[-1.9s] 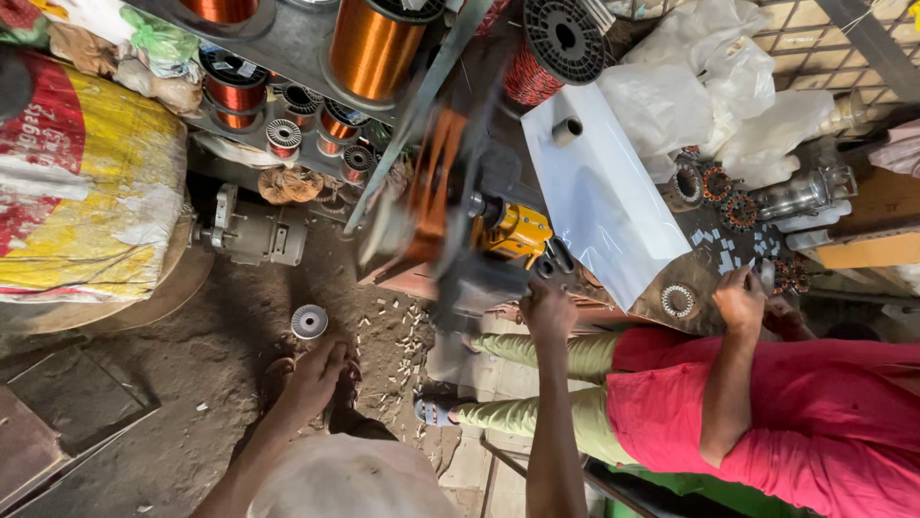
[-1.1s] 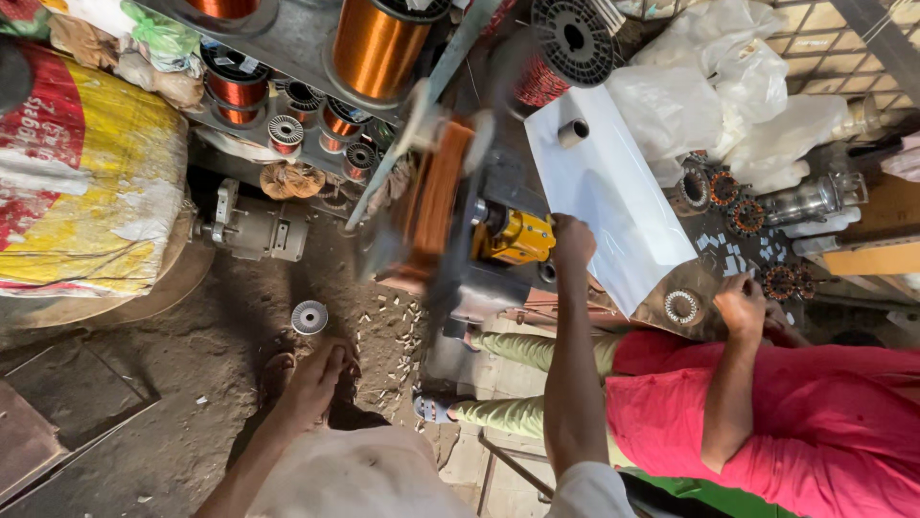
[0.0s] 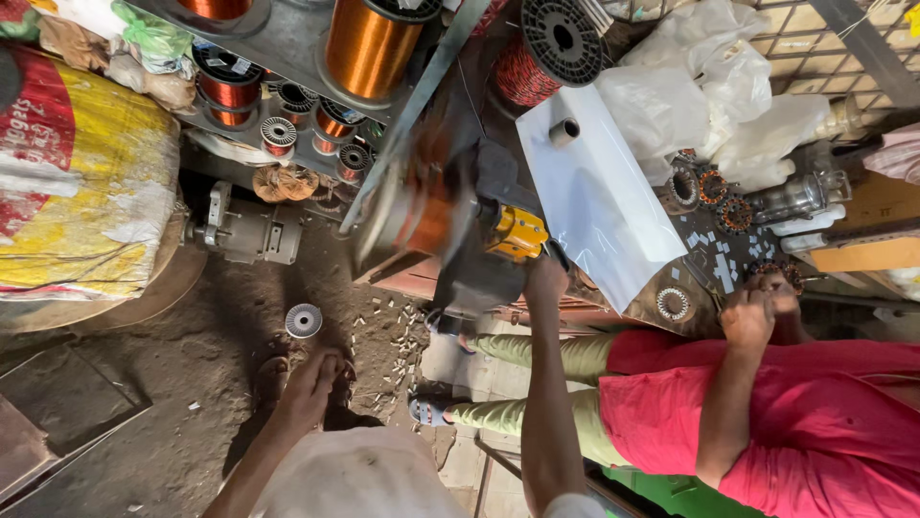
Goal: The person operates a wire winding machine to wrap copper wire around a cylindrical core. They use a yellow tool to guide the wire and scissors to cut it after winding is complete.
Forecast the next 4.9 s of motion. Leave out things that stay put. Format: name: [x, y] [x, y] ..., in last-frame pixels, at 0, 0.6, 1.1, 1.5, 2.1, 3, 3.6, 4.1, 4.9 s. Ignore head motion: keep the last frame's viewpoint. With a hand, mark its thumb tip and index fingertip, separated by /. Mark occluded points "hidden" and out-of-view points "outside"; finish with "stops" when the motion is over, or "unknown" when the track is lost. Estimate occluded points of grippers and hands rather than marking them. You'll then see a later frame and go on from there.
yellow crank handle: [543, 252] [568, 234] [526, 273] [563, 219] [543, 291] [543, 290] [541, 244] [564, 261] [539, 286]
winding former with copper coil: [428, 213] [436, 193] [429, 179] [439, 190] [427, 197] [429, 211] [440, 193] [422, 198] [431, 206]
right hand: [524, 262]/[533, 260] [594, 203]/[589, 213] [533, 294]/[531, 292] [573, 198]/[577, 201] [564, 286]/[560, 311] [562, 287]/[561, 308] [529, 248]/[539, 242] [604, 235]/[598, 263] [561, 291]/[556, 303]

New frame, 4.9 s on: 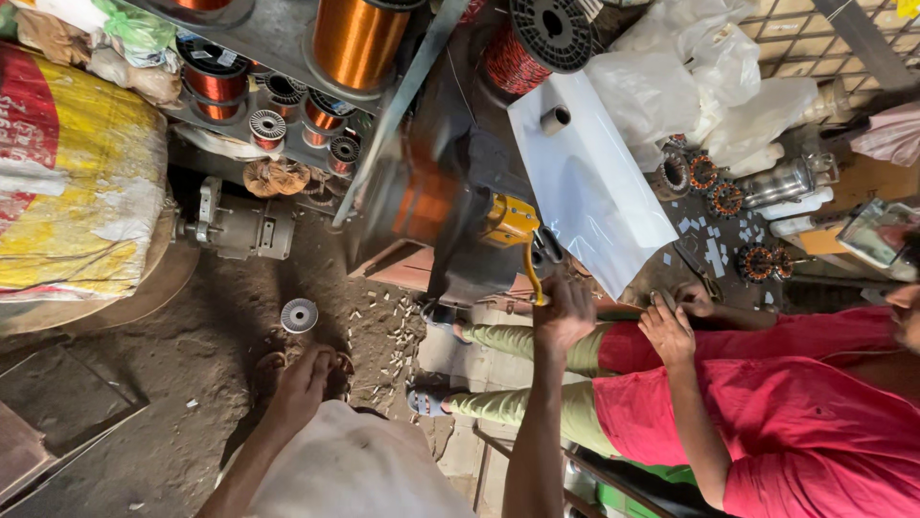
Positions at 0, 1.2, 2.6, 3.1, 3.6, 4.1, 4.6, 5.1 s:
yellow crank handle: [533, 276] [558, 262] [545, 215] [537, 286] [547, 212] [537, 282] [535, 219] [554, 276]
right hand: [555, 281]/[551, 293] [608, 238]/[594, 268] [550, 202]/[553, 203] [556, 277]/[554, 301] [556, 201]/[556, 200] [559, 277]/[553, 300] [541, 209]/[542, 201] [588, 259]/[579, 282]

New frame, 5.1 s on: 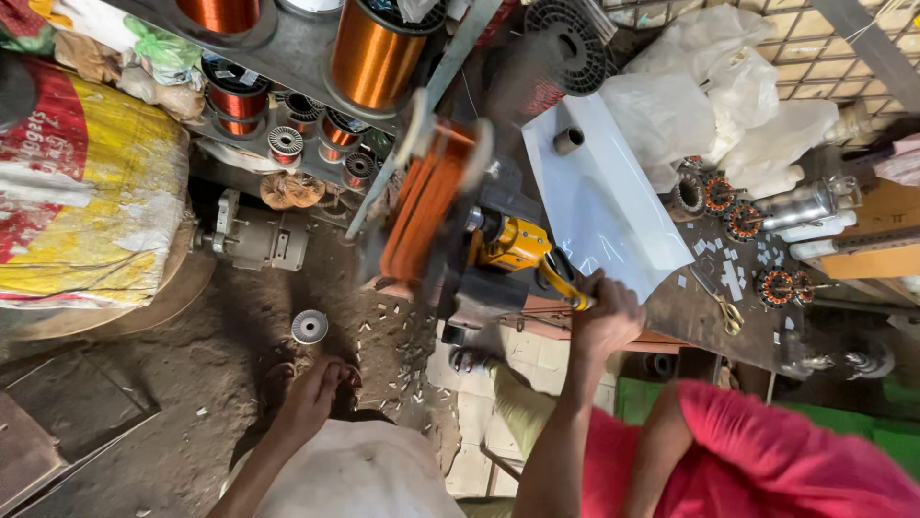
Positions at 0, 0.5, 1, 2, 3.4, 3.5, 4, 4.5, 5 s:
yellow crank handle: [563, 288] [549, 248] [578, 249] [555, 227] [573, 270] [579, 255] [551, 259] [575, 278] [551, 231]
winding former with copper coil: [427, 204] [429, 192] [426, 213] [435, 196] [435, 197] [426, 210] [440, 205] [419, 207] [425, 186]
left hand: [335, 375]/[339, 371] [336, 376]/[338, 377] [336, 371]/[341, 370] [335, 374]/[343, 373] [338, 366]/[342, 366] [337, 367]/[341, 364] [339, 363]/[343, 362] stops
right hand: [598, 272]/[588, 295] [539, 254]/[538, 258] [608, 220]/[601, 234] [558, 223]/[561, 220] [613, 248]/[604, 275] [613, 222]/[609, 246] [539, 265]/[530, 270] [613, 256]/[607, 286] [558, 230]/[557, 223]

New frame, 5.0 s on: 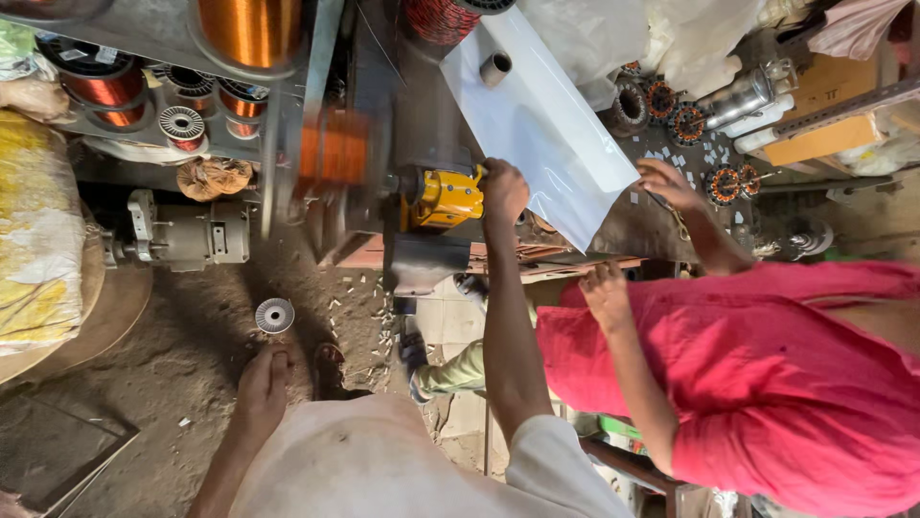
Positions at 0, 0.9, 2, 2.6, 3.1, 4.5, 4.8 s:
yellow crank handle: [480, 176] [498, 206] [489, 254] [474, 192] [458, 248] [470, 193] [475, 204]
winding former with copper coil: [333, 152] [336, 165] [316, 179] [348, 176] [320, 161] [335, 188] [319, 177]
right hand: [487, 172]/[485, 165] [536, 163]/[535, 191] [529, 234]/[518, 264] [471, 174]/[476, 169] [466, 250]/[470, 269] [464, 186]/[470, 177] [464, 213]/[467, 196]

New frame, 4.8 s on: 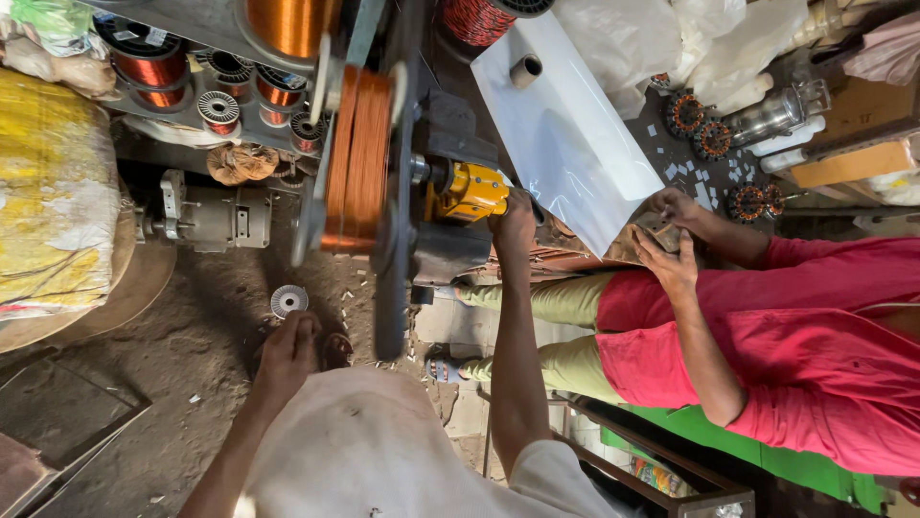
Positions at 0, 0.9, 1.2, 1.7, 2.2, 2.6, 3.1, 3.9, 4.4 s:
winding former with copper coil: [358, 161] [359, 149] [380, 147] [380, 166] [373, 138] [314, 131] [290, 144] [334, 143] [252, 157]
left hand: [309, 324]/[315, 324] [310, 347]/[314, 332] [313, 361]/[321, 345] [293, 347]/[311, 332] [333, 174]/[341, 169] [293, 189]/[292, 186] [281, 200]/[280, 201] [305, 191]/[304, 175] [243, 215]/[241, 222]
right hand: [493, 207]/[497, 191] [494, 272]/[497, 248] [367, 307]/[382, 266] [330, 310]/[321, 299] [329, 316]/[320, 303] [449, 309]/[440, 297] [471, 184]/[475, 181] [505, 169]/[502, 159] [479, 135]/[477, 125]

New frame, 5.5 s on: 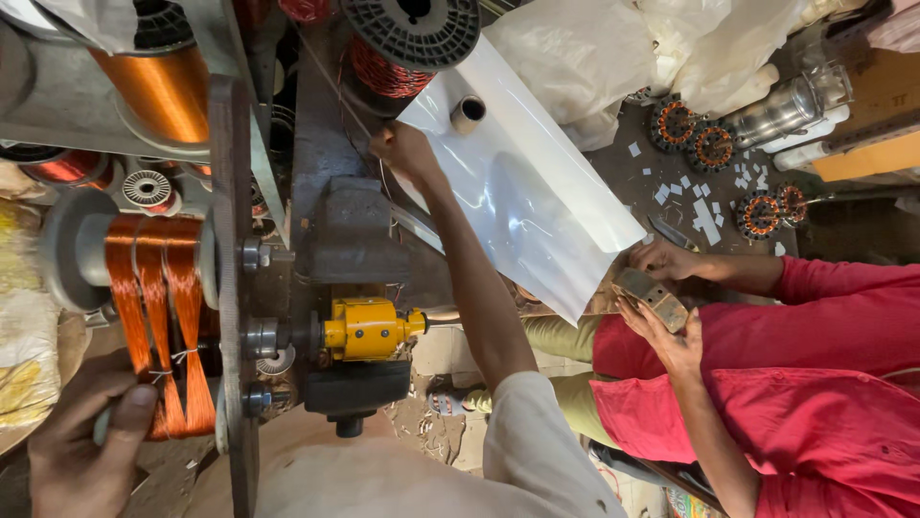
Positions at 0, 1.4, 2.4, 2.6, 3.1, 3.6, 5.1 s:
winding former with copper coil: [160, 324] [165, 401] [81, 458] [78, 466] [25, 492] stops
short white tie wire: [384, 176] [158, 440] [167, 431] [147, 412] [177, 419] [183, 417] [163, 413]
left hand: [145, 389]/[148, 381] [204, 420]/[185, 398] [184, 385]/[179, 339] [181, 382]/[186, 348] [143, 434]/[146, 411] [179, 420]/[157, 404] [168, 417]/[142, 403]
right hand: [375, 143]/[383, 138] [200, 403]/[155, 410] [188, 406]/[147, 396] [187, 421]/[147, 400] [210, 444]/[197, 417] [200, 421]/[182, 403] [200, 420]/[155, 404]

